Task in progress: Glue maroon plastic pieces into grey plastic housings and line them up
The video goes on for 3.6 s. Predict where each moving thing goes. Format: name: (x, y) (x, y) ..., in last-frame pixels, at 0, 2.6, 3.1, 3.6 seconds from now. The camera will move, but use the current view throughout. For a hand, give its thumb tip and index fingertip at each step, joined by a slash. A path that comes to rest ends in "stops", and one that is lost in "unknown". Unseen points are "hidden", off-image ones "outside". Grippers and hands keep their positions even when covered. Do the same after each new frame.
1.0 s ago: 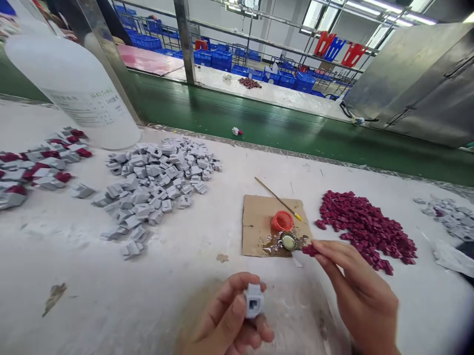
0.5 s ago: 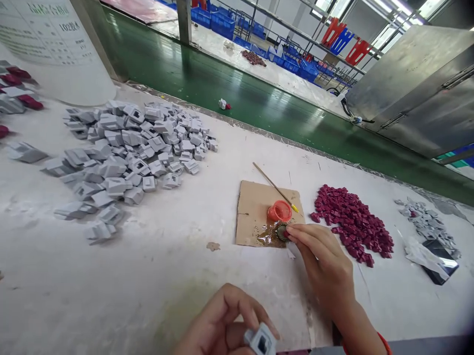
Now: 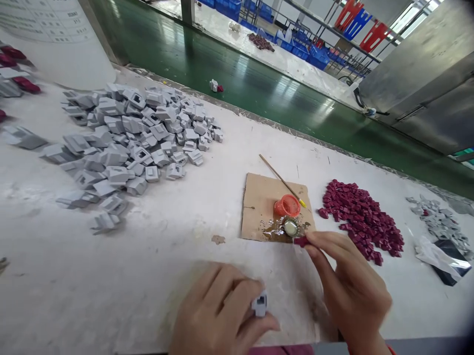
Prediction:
grey plastic housing: hidden hidden (246, 287) (258, 312)
maroon plastic piece: hidden hidden (343, 284) (302, 229)
left hand: (271, 308)/(257, 295) (189, 161)/(200, 163) (255, 306)/(244, 270) (276, 331)/(270, 298)

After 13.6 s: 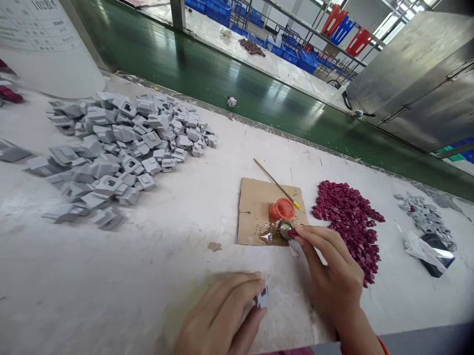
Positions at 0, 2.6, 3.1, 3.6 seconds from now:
grey plastic housing: hidden (201, 167) (229, 231) (261, 303)
maroon plastic piece: hidden hidden (312, 243) (294, 230)
left hand: (250, 304)/(264, 289) (200, 175)/(200, 171) unknown

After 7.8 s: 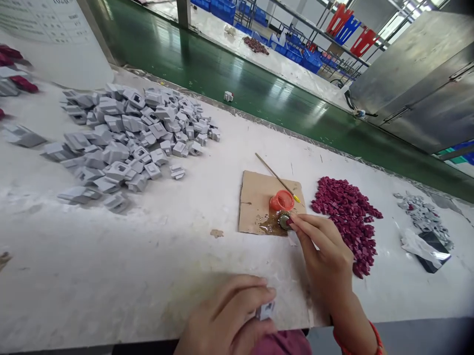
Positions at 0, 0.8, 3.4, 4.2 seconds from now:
grey plastic housing: (265, 310) (257, 285) hidden hidden
maroon plastic piece: (290, 221) (270, 287) hidden hidden
grey plastic housing: hidden hidden (255, 293) (255, 283)
maroon plastic piece: hidden hidden (301, 228) (294, 239)
left hand: (265, 314)/(273, 297) (261, 287)/(255, 281) (250, 297)/(260, 276) (252, 291)/(259, 272)
right hand: (299, 226)/(289, 220) (280, 286)/(277, 289) (310, 234)/(304, 229) (302, 249)/(296, 243)

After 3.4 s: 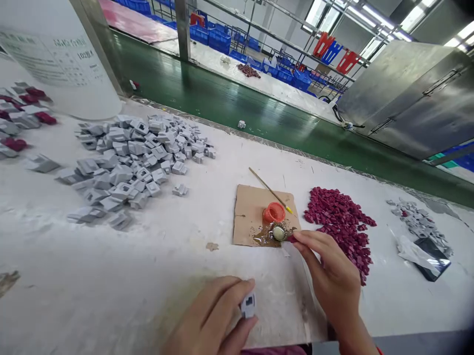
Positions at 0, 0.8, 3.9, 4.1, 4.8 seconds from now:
maroon plastic piece: (292, 238) (284, 249) hidden hidden hidden
maroon plastic piece: hidden hidden (318, 271) (315, 269) (282, 230)
left hand: (243, 309)/(253, 287) (246, 303)/(253, 284) (246, 310)/(240, 272) (243, 308)/(250, 302) unknown
right hand: (301, 244)/(294, 238) (293, 259)/(285, 253) (324, 270)/(319, 256) (325, 273)/(323, 263) (289, 235)/(283, 231)

